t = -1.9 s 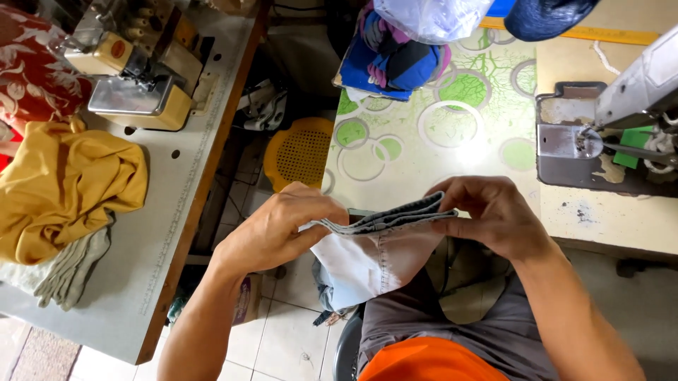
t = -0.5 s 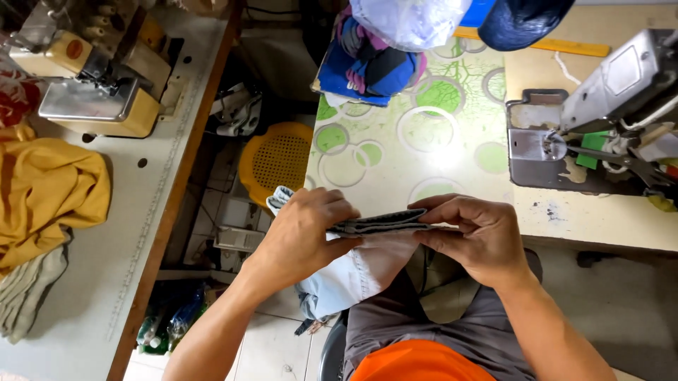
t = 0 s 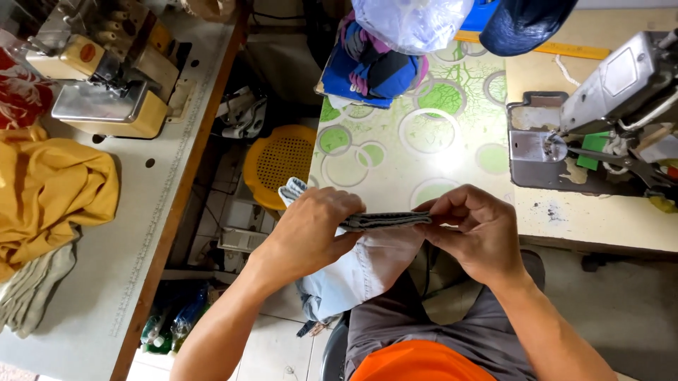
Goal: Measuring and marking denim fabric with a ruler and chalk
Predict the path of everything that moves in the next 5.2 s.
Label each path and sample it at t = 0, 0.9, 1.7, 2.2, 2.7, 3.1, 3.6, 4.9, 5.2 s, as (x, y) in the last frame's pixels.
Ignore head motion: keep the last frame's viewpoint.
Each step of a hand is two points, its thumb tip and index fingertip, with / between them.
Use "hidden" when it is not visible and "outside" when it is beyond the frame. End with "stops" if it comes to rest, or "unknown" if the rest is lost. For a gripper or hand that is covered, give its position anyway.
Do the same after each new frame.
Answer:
light blue denim jeans: (352, 267) (361, 269) (381, 264) (378, 243) (351, 234) (339, 237) (334, 240) (311, 270) (310, 270)
left hand: (360, 239)/(361, 216) (388, 229)/(387, 218) (396, 224)/(388, 223) (368, 201)/(365, 193) (334, 186)/(331, 183) (322, 188)/(321, 174) (333, 184)/(317, 193) (319, 198)/(308, 206) (319, 202)/(309, 205)
right hand: (422, 232)/(433, 213) (410, 227)/(430, 210) (410, 223)/(429, 213) (544, 223)/(553, 205) outside outside (572, 189)/(569, 193) (331, 193)/(336, 199) (329, 194)/(332, 200)

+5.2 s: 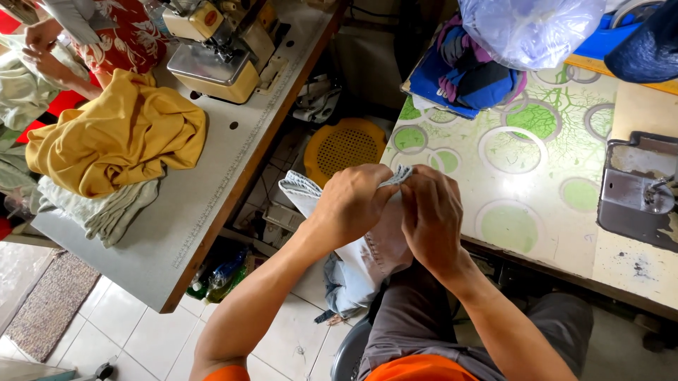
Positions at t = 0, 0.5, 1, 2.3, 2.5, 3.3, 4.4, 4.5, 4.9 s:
light blue denim jeans: (369, 252) (368, 246) (369, 248) (375, 250) (376, 250) (379, 251) (382, 240) (383, 241) (380, 255)
left hand: (392, 190)/(381, 191) (380, 200)/(384, 192) (380, 207)/(386, 202) (392, 210)/(404, 205) (392, 212)/(404, 207) (398, 211)/(405, 205) (350, 191)/(347, 174) (351, 193)/(345, 172) (381, 212)/(367, 192)
right hand: (405, 185)/(407, 191) (401, 188)/(404, 192) (399, 198)/(402, 200) (408, 209)/(411, 200) (411, 211)/(411, 202) (414, 213)/(418, 207) (464, 196)/(464, 186) (470, 195)/(470, 185) (407, 218)/(402, 198)

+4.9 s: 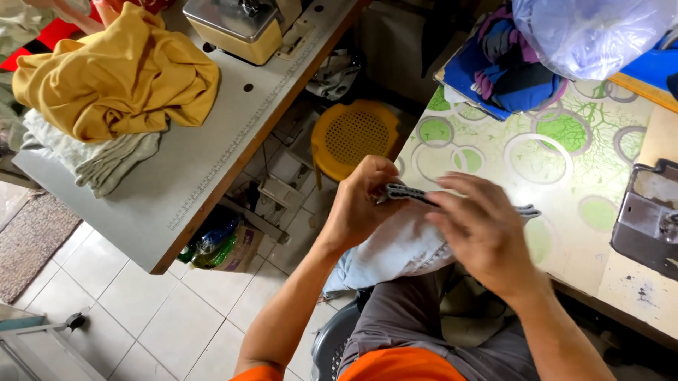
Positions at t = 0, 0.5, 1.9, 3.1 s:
light blue denim jeans: (400, 246) (394, 244) (397, 244) (307, 289)
left hand: (406, 202)/(396, 178) (393, 203)/(398, 171) (391, 207)/(372, 186) (401, 215)/(398, 204)
right hand: (435, 212)/(436, 191) (423, 198)/(409, 195) (412, 210)/(409, 198) (430, 196)/(432, 162)

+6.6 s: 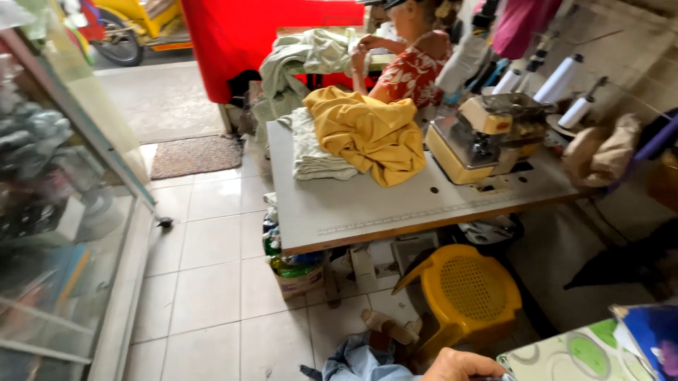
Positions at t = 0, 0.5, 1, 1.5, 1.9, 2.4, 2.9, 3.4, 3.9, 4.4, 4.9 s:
light blue denim jeans: (366, 362) (363, 370) outside (476, 380) (476, 380) (468, 377) outside outside (458, 379) outside outside
small metal sewing pin: hidden hidden hidden outside (491, 363) hidden hidden hidden hidden hidden hidden
left hand: outside/(505, 375) (488, 374)/(488, 371) (476, 356)/(476, 350) (476, 343)/(474, 344) (474, 339)/(476, 338) (473, 333)/(473, 338) (478, 335)/(458, 350) (488, 347)/(463, 358) (479, 345)/(464, 355) (480, 349)/(465, 362) (480, 358)/(464, 363)

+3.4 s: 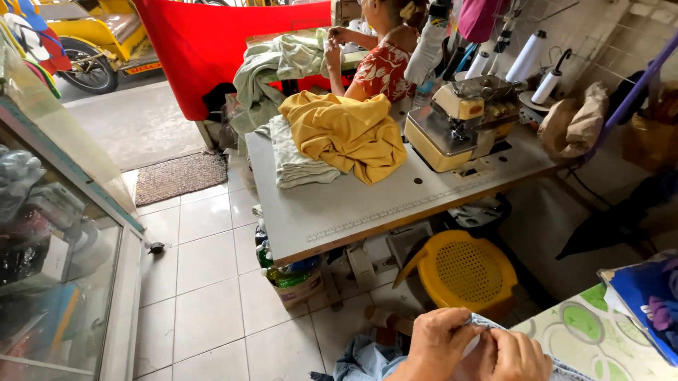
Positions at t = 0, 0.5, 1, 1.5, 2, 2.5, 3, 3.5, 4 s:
light blue denim jeans: (466, 360) (455, 359) (456, 361) (455, 370) (456, 376) (477, 368) (479, 371) (482, 374) (484, 376)
left hand: (479, 324)/(457, 338) (471, 322)/(457, 335) (471, 326)/(458, 341) (471, 335)/(456, 342) (470, 339)/(462, 345) (470, 344)/(472, 348) (474, 346)/(476, 349) (474, 351)/(475, 353) (478, 350)/(481, 352)
right hand: (490, 329)/(490, 333) (486, 334)/(484, 338) (487, 341)/(491, 347) (489, 345)/(490, 349) (492, 350)/(493, 350) (489, 348)/(494, 352) (491, 349)/(497, 353) (494, 351)/(499, 357) (492, 356)/(500, 362)

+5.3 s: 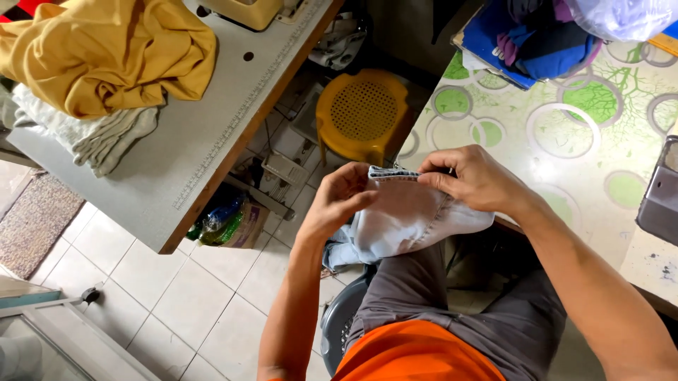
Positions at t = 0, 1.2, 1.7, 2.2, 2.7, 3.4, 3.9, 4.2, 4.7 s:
light blue denim jeans: (400, 220) (384, 176) (407, 108) (483, 238) (442, 186) (482, 126) (506, 125) (512, 132) (522, 140)
left hand: (376, 191)/(376, 176) (315, 188)/(319, 203) (317, 212)/(315, 205) (304, 246)/(315, 253) (301, 78)/(293, 76) (410, 31)/(378, 38) (428, 42)/(422, 24) (554, 127)/(560, 107) (655, 135)/(665, 126)
right hand: (421, 179)/(422, 183) (442, 53)/(494, 38) (572, 211)/(576, 208) (673, 214)/(664, 200) outside (653, 150)/(673, 166) (610, 155)/(642, 123) (619, 183)/(652, 153) (630, 207)/(651, 190)

